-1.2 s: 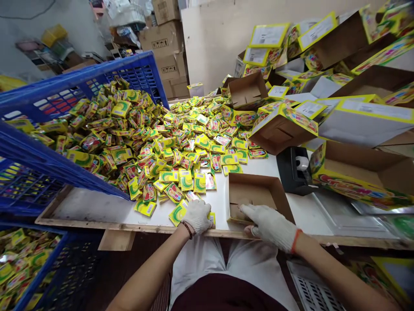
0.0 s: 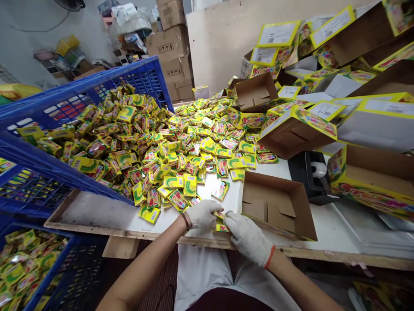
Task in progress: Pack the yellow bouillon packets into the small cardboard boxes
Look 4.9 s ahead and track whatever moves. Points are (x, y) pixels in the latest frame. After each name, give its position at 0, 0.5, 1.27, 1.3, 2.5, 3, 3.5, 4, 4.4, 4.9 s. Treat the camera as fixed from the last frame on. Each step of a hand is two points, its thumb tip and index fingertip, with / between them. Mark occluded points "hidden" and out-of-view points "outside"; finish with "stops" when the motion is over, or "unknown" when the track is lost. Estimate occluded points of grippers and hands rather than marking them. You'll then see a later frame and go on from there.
open yellow cardboard display box: (276, 206) (276, 206) (276, 206) (276, 206) (276, 206) (276, 206) (276, 206) (284, 207) (276, 212) (279, 215)
stack of yellow bouillon packets: (221, 224) (223, 226) (219, 229) (219, 228) (215, 225) (215, 222) (214, 222) (268, 215) (262, 227) (263, 228)
left hand: (215, 219)/(222, 217) (221, 201)/(218, 205) (201, 215)/(203, 214) (200, 213)/(200, 213) (185, 226)/(182, 218) (205, 203)/(207, 211) (197, 192)/(210, 195) (240, 201)/(247, 197) (244, 217)/(245, 209) (220, 215)/(212, 187)
right hand: (236, 232)/(223, 225) (236, 234)/(225, 230) (233, 237)/(220, 226) (232, 236)/(219, 224) (229, 234)/(214, 217) (223, 236)/(214, 205) (218, 238)/(209, 213) (268, 213)/(265, 212) (248, 216)/(258, 226) (237, 222)/(234, 200)

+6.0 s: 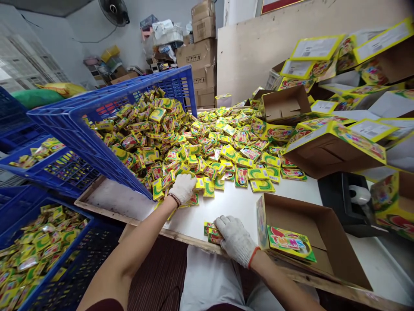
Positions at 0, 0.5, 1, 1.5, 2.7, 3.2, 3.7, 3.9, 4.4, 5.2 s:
open yellow cardboard display box: (307, 238) (307, 238) (307, 238) (307, 238) (307, 238) (302, 236) (298, 234) (297, 238) stops
stack of yellow bouillon packets: (213, 232) (221, 232) (231, 218) (225, 220) (261, 218) (279, 226) (271, 226) (271, 228) (278, 225) (278, 225)
stack of yellow bouillon packets: hidden hidden hidden hidden hidden hidden hidden hidden (199, 202) (217, 225)
left hand: (195, 188)/(196, 184) (209, 198)/(215, 197) (215, 205)/(215, 209) (195, 189)/(198, 189) (224, 208)/(231, 202) (286, 265)/(293, 255) (278, 254)/(282, 253) (270, 262)/(277, 256) (198, 207)/(194, 196) (208, 221)/(205, 210)
right hand: (222, 238)/(215, 227) (231, 239)/(221, 223) unknown

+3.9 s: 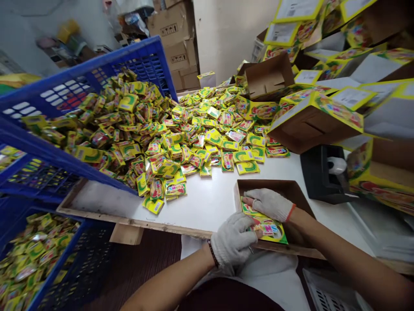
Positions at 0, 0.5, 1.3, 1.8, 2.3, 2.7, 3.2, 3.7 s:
stack of yellow bouillon packets: hidden (184, 193) (203, 213) (199, 217) (192, 215) (201, 211) (199, 214) (197, 212)
left hand: (251, 240)/(257, 233) (183, 198)/(178, 187) (194, 210)/(190, 200) (181, 200)/(185, 195) (191, 180)/(181, 173) (182, 183)/(183, 181) (195, 183)/(192, 177) (172, 176)/(173, 171)
right hand: (241, 199)/(247, 208) (226, 204)/(222, 196) (204, 212)/(204, 200) (205, 218)/(197, 214) (199, 217)/(193, 208) (202, 211)/(202, 201) (211, 220)/(202, 213) (204, 221)/(199, 202)

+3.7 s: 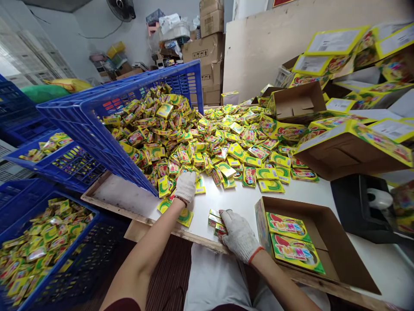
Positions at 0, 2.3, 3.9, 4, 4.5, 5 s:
stack of yellow bouillon packets: (217, 223) (218, 223) (297, 216) (297, 213) (286, 209) (281, 206)
right hand: (224, 233)/(219, 213) (216, 240)/(228, 205) (302, 217)/(280, 205) (304, 214)/(280, 203) (280, 209)/(279, 210) (273, 206)/(282, 213)

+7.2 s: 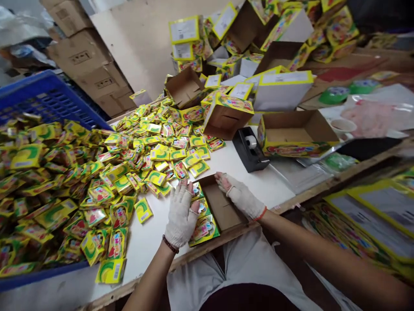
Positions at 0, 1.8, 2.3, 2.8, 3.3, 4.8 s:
stack of yellow bouillon packets: hidden (138, 209) (167, 208) (155, 269) (155, 245) (228, 221)
left hand: (194, 201)/(191, 184) (148, 209)/(142, 209) (141, 217)/(139, 215) (145, 222)/(136, 219) (145, 245)/(155, 248) (206, 241)/(211, 220)

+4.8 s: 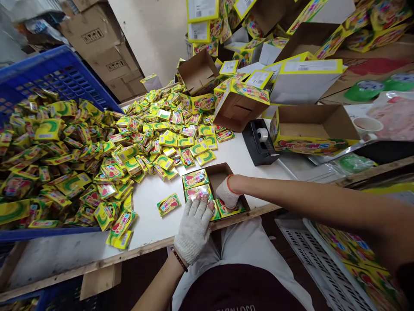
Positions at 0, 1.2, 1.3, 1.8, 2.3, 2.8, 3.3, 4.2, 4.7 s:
stack of yellow bouillon packets: (169, 205) (170, 205) (162, 202) (171, 205) (158, 222) (159, 231) (170, 227) (164, 200) (226, 183)
left hand: (207, 223)/(213, 205) (169, 212)/(165, 199) (164, 209)/(155, 198) (130, 228)/(123, 226) (153, 231)/(145, 215) (144, 219)/(150, 221) (164, 228)/(157, 216) (157, 219)/(147, 204) (216, 203)/(206, 186)
right hand: (231, 211)/(231, 209) (227, 201)/(221, 202) (215, 191)/(216, 196) (177, 202)/(174, 200) (161, 218)/(157, 217) (165, 226)/(160, 224) (174, 225)/(165, 218) (167, 208)/(167, 197) (229, 182)/(222, 180)

